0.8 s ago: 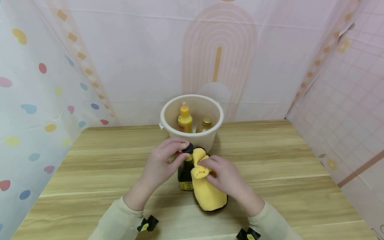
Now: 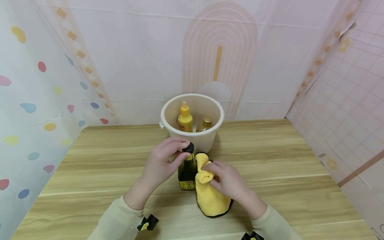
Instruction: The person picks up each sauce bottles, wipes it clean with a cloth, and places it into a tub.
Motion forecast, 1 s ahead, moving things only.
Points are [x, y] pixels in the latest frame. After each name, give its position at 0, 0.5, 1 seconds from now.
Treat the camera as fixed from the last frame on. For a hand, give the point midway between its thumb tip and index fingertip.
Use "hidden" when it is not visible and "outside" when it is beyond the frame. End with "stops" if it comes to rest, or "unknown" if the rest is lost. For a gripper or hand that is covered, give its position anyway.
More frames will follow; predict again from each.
yellow cloth with black trim: [211, 188] [215, 195] [216, 184]
right hand: [196, 174] [198, 180] [203, 166]

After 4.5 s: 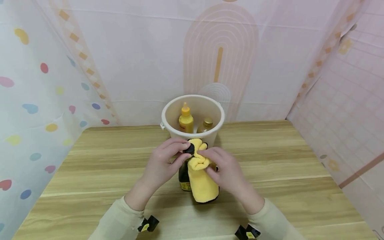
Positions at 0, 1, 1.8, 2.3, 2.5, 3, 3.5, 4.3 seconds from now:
yellow cloth with black trim: [202, 174] [205, 180] [207, 184] [209, 185] [209, 185] [210, 188] [212, 193] [201, 175]
right hand: [193, 158] [193, 166] [195, 171] [197, 173] [197, 173] [198, 176] [199, 180] [193, 161]

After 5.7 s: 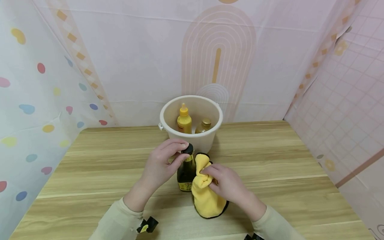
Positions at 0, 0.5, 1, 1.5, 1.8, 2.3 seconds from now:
yellow cloth with black trim: [207, 189] [209, 193] [209, 194] [210, 194] [210, 194] [203, 178]
right hand: [195, 177] [197, 180] [195, 180] [195, 180] [196, 180] [197, 163]

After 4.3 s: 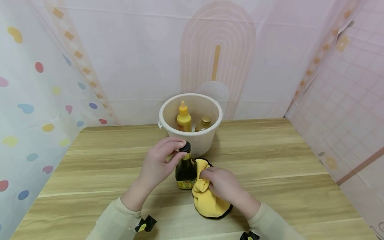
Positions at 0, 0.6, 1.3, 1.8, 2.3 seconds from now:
yellow cloth with black trim: [209, 192] [213, 193] [227, 188] [229, 187] [238, 178]
right hand: [196, 179] [198, 179] [219, 175] [222, 173] [234, 165]

